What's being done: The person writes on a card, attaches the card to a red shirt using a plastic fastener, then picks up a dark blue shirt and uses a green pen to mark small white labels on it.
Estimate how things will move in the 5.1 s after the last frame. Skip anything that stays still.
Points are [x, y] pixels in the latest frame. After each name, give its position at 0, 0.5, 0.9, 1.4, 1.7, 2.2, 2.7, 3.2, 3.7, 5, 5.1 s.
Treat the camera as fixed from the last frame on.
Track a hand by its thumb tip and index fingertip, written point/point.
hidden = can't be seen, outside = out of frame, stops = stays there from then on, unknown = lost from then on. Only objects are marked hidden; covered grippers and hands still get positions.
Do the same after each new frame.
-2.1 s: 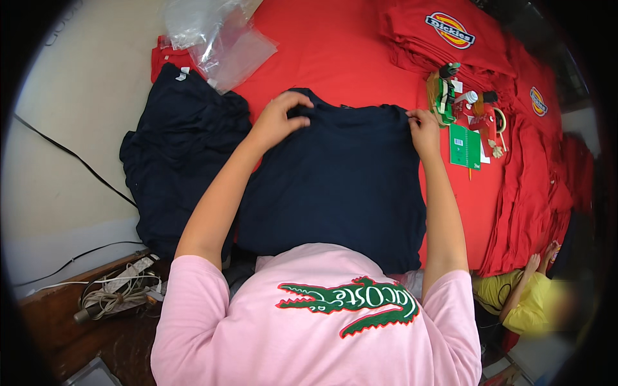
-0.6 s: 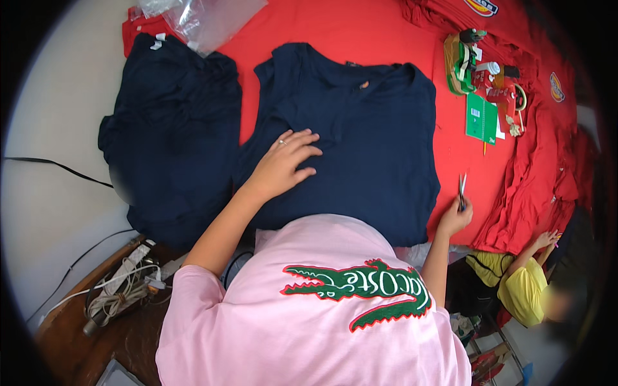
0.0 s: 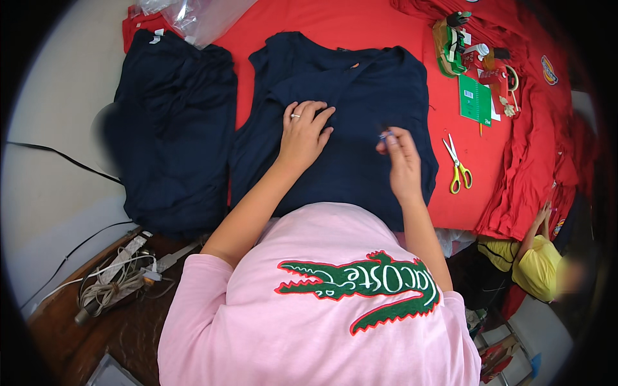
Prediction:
blue thread snips: [385, 135] [366, 136] [365, 128] [365, 128] [360, 130] [367, 124] [371, 121] [358, 123] [361, 120] [344, 127] [344, 127]
navy sleeveless shirt: [340, 140] [335, 141] [338, 144] [341, 147] [340, 149] [342, 149] [342, 150] [338, 153] [335, 152] [335, 158] [335, 158]
left hand: [330, 126]/[329, 117] [330, 124]/[327, 114] [334, 123]/[332, 117] [331, 122]/[333, 115] [332, 123]/[334, 115] [331, 123]/[332, 115] [330, 119]/[327, 103] [328, 121]/[329, 105] [321, 124]/[313, 115] stops
right hand: [393, 136]/[385, 132] [357, 138]/[362, 137] [354, 132]/[359, 130] [358, 133]/[361, 131] [351, 134]/[352, 134] [358, 128]/[358, 129] [360, 121]/[359, 128] [343, 127]/[344, 129] [346, 124]/[351, 117] [335, 131]/[336, 132] [335, 129]/[336, 132]

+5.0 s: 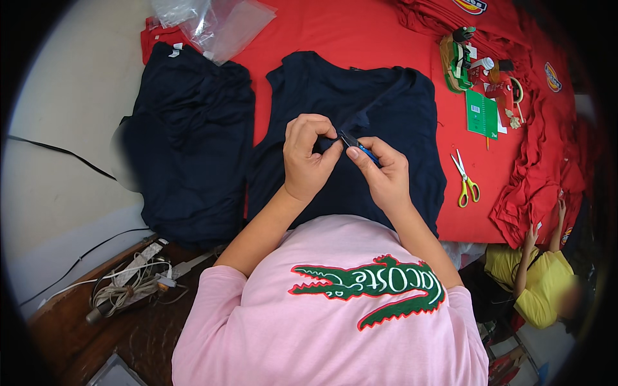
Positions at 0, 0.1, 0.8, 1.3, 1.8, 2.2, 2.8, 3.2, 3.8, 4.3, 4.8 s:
blue thread snips: [356, 146] [356, 146] hidden hidden hidden [411, 76] [465, 157] [454, 162] [428, 118] [403, 85] [449, 130]
navy sleeveless shirt: hidden hidden hidden [332, 89] [332, 89] [353, 105] [363, 131] [350, 162] stops
left hand: [334, 138]/[329, 134] [334, 138]/[328, 133] [342, 143]/[336, 137] [308, 149]/[311, 141] [284, 156]/[292, 143] [300, 60]/[294, 53] [272, 122]/[276, 114] [279, 158]/[284, 153] [289, 124]/[293, 113] [291, 73]/[283, 63] [264, 99]/[259, 96]
right hand: [348, 150]/[349, 151] [349, 148]/[349, 151] [389, 118]/[382, 109] [405, 99]/[412, 86] [441, 156]/[441, 157] [405, 77]/[409, 72] [447, 156]/[448, 152] [443, 159]/[436, 150] [408, 130]/[400, 121] [393, 85]/[400, 77] [431, 131]/[429, 121]

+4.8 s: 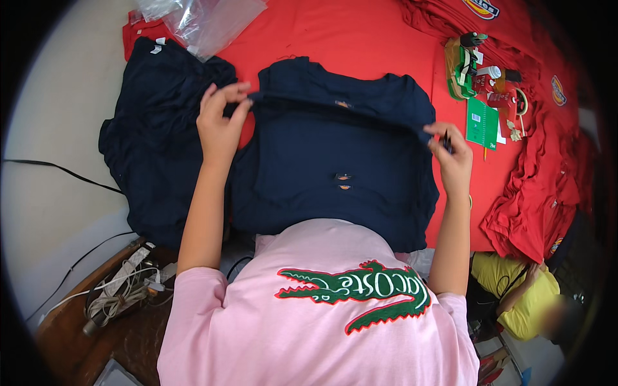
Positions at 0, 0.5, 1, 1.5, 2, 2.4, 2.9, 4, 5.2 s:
blue thread snips: [446, 143] [431, 185] [404, 172] [434, 124] [428, 96] [452, 166] [452, 178] hidden [311, 176]
navy sleeveless shirt: [343, 109] [330, 149] [331, 149] [332, 151] [332, 151] [332, 151] hidden hidden hidden
navy sleeveless shirt: [343, 85] [343, 85] [343, 85] [343, 85] [347, 103] [352, 130] [348, 155] [343, 153] [338, 151]
left hand: [249, 102]/[243, 100] [240, 185]/[241, 184] [253, 172]/[258, 165] [266, 104]/[263, 102] [287, 74]/[284, 60] [263, 141]/[264, 136] [264, 166]/[267, 165] [273, 170]/[275, 155] [287, 171]/[286, 165]
right hand: [428, 142]/[427, 131] [425, 179]/[421, 174] [403, 174]/[401, 162] [417, 115]/[420, 114] [419, 93]/[422, 88] [437, 160]/[441, 157] [441, 178]/[438, 170] [417, 129]/[414, 121] [301, 181]/[300, 179]

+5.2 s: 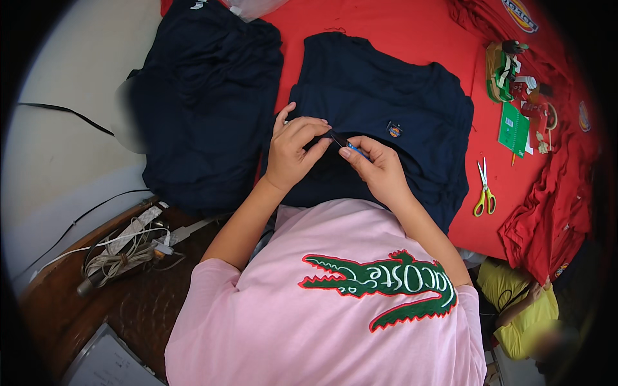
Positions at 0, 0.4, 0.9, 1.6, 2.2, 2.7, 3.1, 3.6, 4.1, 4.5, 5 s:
blue thread snips: [351, 147] hidden hidden hidden [484, 133] stops
navy sleeveless shirt: [381, 126] [379, 126] [374, 115] [373, 114] [393, 122] [388, 127] [383, 128] [384, 128] [386, 130] [389, 124] [419, 119]
small piece of masking tape: hidden hidden hidden hidden hidden hidden [542, 142] [545, 146] [543, 153] [533, 141] [350, 91]
left hand: [326, 139]/[327, 132] [329, 136]/[326, 132] [328, 122]/[324, 127] [329, 120]/[326, 125] [325, 83]/[318, 90] [317, 91]/[310, 95] [327, 88]/[321, 93] [326, 82]/[321, 87] [331, 80]/[327, 87] [338, 73]/[332, 82] [339, 79]/[336, 88]
right hand: [341, 150]/[339, 149] [349, 144]/[344, 155] [354, 129]/[347, 142] [355, 124]/[349, 139] [490, 115]/[494, 120] [540, 128]/[540, 129] [547, 146]/[545, 144] [547, 147]/[549, 143] [543, 154]/[549, 155] [533, 141]/[538, 149] [357, 90]/[374, 83]

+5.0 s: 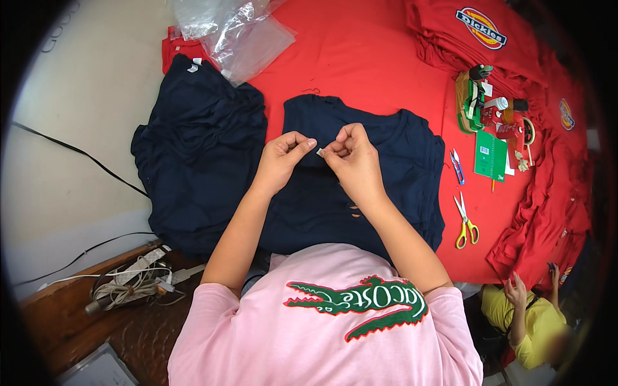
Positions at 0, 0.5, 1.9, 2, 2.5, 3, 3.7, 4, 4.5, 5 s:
navy sleeveless shirt: [386, 169] [392, 181] [359, 183] [359, 183] [359, 183] [359, 183] hidden hidden hidden hidden
navy sleeveless shirt: [372, 125] [372, 125] [372, 125] [372, 125] [364, 135] [357, 147] [351, 176] stops
left hand: [312, 140]/[311, 149] [317, 140]/[316, 147] [299, 165]/[302, 163] [295, 131]/[298, 125] [296, 106]/[287, 104] [276, 162]/[269, 164] [286, 171]/[289, 163] [289, 186]/[294, 164] [283, 148]/[280, 134] [298, 100]/[293, 96]
right hand: [327, 150]/[341, 142] [328, 147]/[334, 140] [419, 122]/[422, 116] [426, 119]/[429, 108] [428, 126]/[431, 124] [440, 175]/[442, 168] [437, 191]/[438, 183] [407, 207]/[410, 198] [440, 164]/[442, 158] [428, 122]/[428, 122]

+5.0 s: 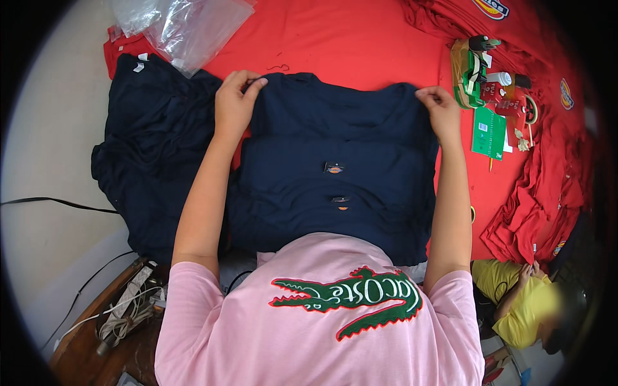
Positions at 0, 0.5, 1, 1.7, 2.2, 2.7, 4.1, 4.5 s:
navy sleeveless shirt: [340, 114] [340, 113] [343, 173] [338, 176] [338, 171] [338, 171] hidden hidden
navy sleeveless shirt: hidden hidden [347, 113] [347, 113] [347, 113] [358, 121] [349, 184] [350, 180]
left hand: [263, 81]/[258, 76] [252, 73]/[251, 73] [248, 186]/[246, 182] [259, 192]/[257, 189] [261, 123]/[259, 116] [275, 84]/[272, 81] [264, 200]/[265, 196] [267, 198]/[265, 196]
right hand: [419, 94]/[420, 93] [443, 98]/[443, 98] [433, 199]/[436, 189] [421, 206]/[415, 203] [447, 140]/[442, 134] [444, 117]/[446, 113] [428, 226]/[428, 222] [431, 211]/[429, 208]

